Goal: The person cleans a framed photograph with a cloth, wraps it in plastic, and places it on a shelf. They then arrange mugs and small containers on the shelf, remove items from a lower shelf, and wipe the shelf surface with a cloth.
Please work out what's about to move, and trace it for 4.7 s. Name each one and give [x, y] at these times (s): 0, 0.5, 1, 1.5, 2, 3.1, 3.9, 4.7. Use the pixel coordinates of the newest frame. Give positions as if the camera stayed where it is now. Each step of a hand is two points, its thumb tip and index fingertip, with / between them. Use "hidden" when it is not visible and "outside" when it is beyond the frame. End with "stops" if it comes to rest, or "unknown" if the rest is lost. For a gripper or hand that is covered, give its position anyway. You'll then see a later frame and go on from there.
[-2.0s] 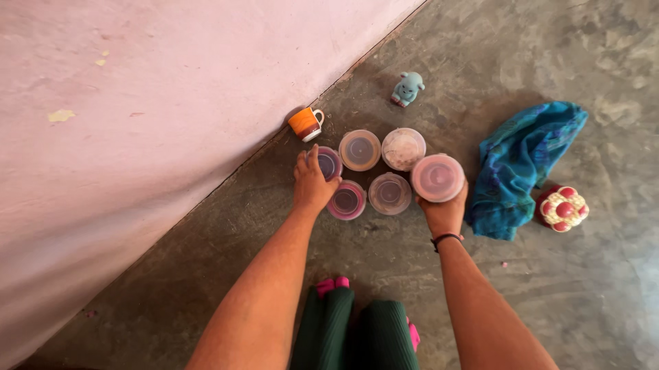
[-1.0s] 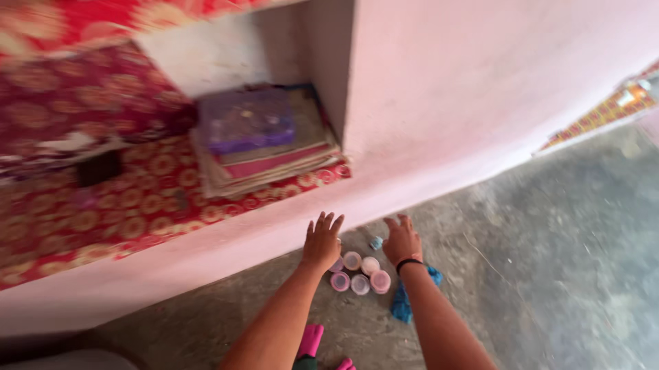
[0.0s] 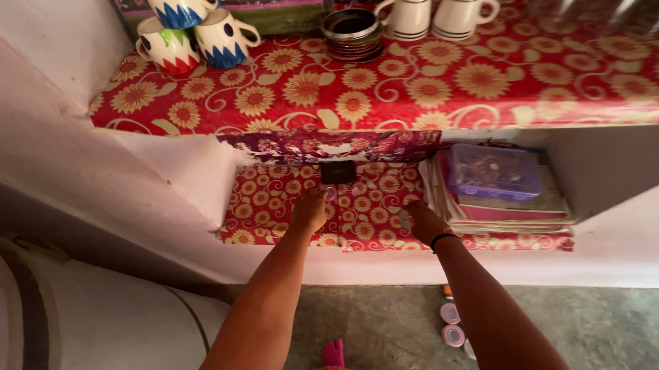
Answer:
stack of books and papers with purple plastic box: [498, 187] [498, 187] [498, 187] [498, 187] [498, 187] [498, 187] [498, 187] [511, 194]
small black case: [338, 172] [338, 172] [338, 172] hidden hidden [476, 178] [470, 176] [480, 166]
small round magenta container: [329, 192] [323, 194] [328, 194] hidden hidden [453, 189] [420, 215] [427, 203]
left hand: [324, 210]/[326, 191] [321, 211]/[328, 192] [333, 202]/[326, 193] [324, 186]/[322, 194] [329, 190]/[327, 190] [469, 175]/[460, 171] [427, 187]/[410, 199] [445, 178]/[426, 199]
right hand: [414, 226]/[403, 209] [400, 235]/[393, 219] [395, 226]/[401, 221] [360, 204]/[364, 202] [356, 217]/[360, 205] [510, 185]/[500, 180] [528, 243]/[534, 247] [558, 215]/[537, 228]

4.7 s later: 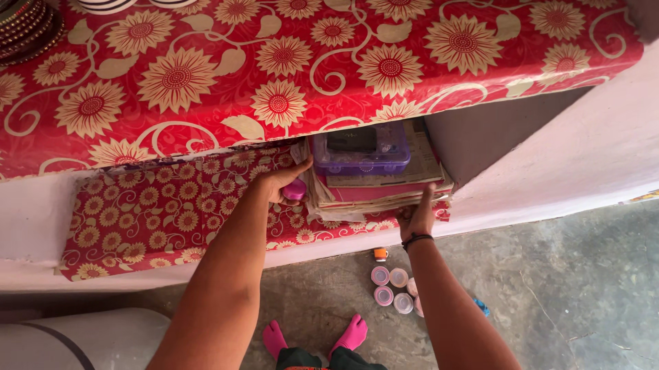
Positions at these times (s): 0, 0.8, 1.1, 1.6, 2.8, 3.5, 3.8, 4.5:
stack of books and papers with purple plastic box: [373, 172] [368, 172] [369, 176] [374, 176] [390, 293] [462, 329] [449, 350] [419, 349]
small black case: [351, 140] [347, 141] [347, 144] [350, 149] [374, 264] [447, 311] [436, 338] [411, 341]
small round magenta container: [293, 190] [287, 196] [289, 199] [298, 208] [298, 319] [395, 347] [394, 365] [382, 369]
left hand: [310, 159]/[303, 181] [302, 174]/[308, 182] [306, 175]/[307, 185] [316, 191]/[318, 196] [329, 287]/[336, 283] [409, 336]/[415, 330] [407, 361]/[412, 354] [395, 362]/[397, 357]
right hand: [429, 185]/[412, 200] [396, 177]/[391, 199] [401, 181]/[387, 193] [388, 189]/[385, 195] [410, 313]/[409, 313] [475, 352]/[475, 353] outside [434, 361]/[433, 366]

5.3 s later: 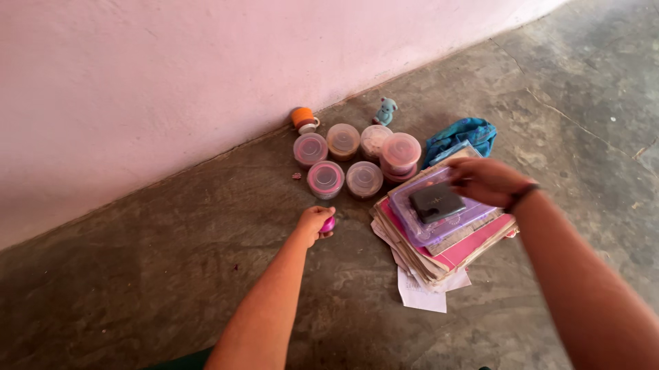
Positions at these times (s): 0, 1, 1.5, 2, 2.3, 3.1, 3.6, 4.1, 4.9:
blue patterned cloth: [461, 138] [461, 138] [461, 138] [461, 138] [464, 139] outside hidden hidden hidden
left hand: [333, 210]/[331, 214] [329, 201]/[326, 194] [412, 99]/[404, 94] [358, 141]/[363, 116] [362, 146]/[357, 121] [366, 24]/[363, 5] unknown
right hand: [458, 171]/[451, 172] [352, 207]/[345, 199] [428, 133]/[427, 122] [442, 157]/[459, 132] [433, 170]/[450, 150] outside unknown

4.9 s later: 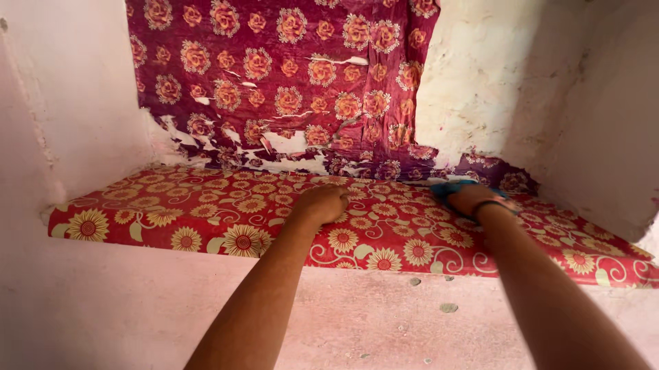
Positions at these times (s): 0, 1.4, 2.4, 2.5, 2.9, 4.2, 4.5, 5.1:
blue patterned cloth: [459, 192] [478, 148] [421, 123] [407, 120] [368, 205] [189, 177] [293, 189] [246, 181]
left hand: [348, 198]/[346, 191] [365, 238]/[399, 198] [391, 76]/[391, 79] [388, 74]/[388, 74] [372, 186]/[365, 181] [225, 152]/[221, 155] [328, 181]/[325, 178] [283, 192]/[276, 182]
right hand: [435, 195]/[444, 194] [483, 164]/[474, 138] [416, 58]/[411, 61] [398, 82]/[395, 72] [395, 183]/[394, 170] [388, 203]/[386, 197] [386, 198]/[389, 197] [339, 193]/[338, 183]

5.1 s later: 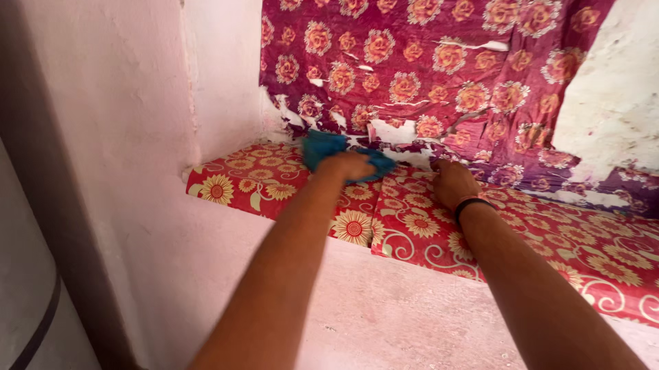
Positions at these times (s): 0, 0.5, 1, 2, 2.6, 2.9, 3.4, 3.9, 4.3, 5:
blue patterned cloth: [340, 156] [260, 151] [250, 152] [361, 185] [263, 163] [214, 192] [321, 208] [354, 188] [276, 159] [268, 161]
left hand: [374, 170]/[367, 160] [295, 167]/[288, 160] [254, 130]/[263, 117] [364, 189]/[374, 185] [310, 177]/[317, 173] [275, 179]/[284, 172] [316, 218]/[329, 210] [359, 191]/[356, 186] [287, 166]/[281, 164] [257, 145]/[263, 147]
right hand: [436, 177]/[434, 167] [424, 188]/[421, 187] [422, 197]/[418, 196] [422, 192]/[424, 191] [422, 194]/[421, 191] [421, 197]/[422, 193] [415, 198]/[415, 197] [420, 196]/[423, 192] [430, 194]/[428, 191] [413, 134]/[413, 124]

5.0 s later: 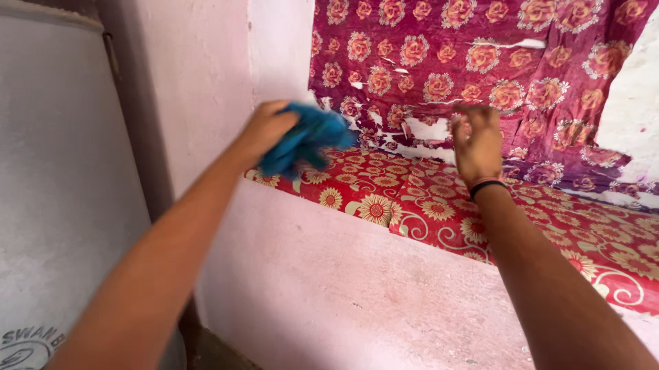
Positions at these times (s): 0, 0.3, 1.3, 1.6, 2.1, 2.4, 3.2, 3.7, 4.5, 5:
blue patterned cloth: [304, 139] [426, 104] [429, 145] [503, 163] [539, 157] [571, 166] outside outside outside outside
left hand: [294, 122]/[300, 124] [409, 75]/[430, 85] [411, 154]/[408, 155] [408, 156]/[419, 147] [416, 153]/[425, 147] [423, 147]/[433, 140] [609, 170]/[598, 161] [594, 186]/[589, 173] [584, 194]/[570, 192] [583, 189]/[569, 179]
right hand: [452, 118]/[454, 108] [432, 100]/[445, 60] [429, 151]/[430, 133] [503, 164]/[511, 166] [537, 145]/[535, 143] [554, 181]/[560, 176] outside outside outside outside

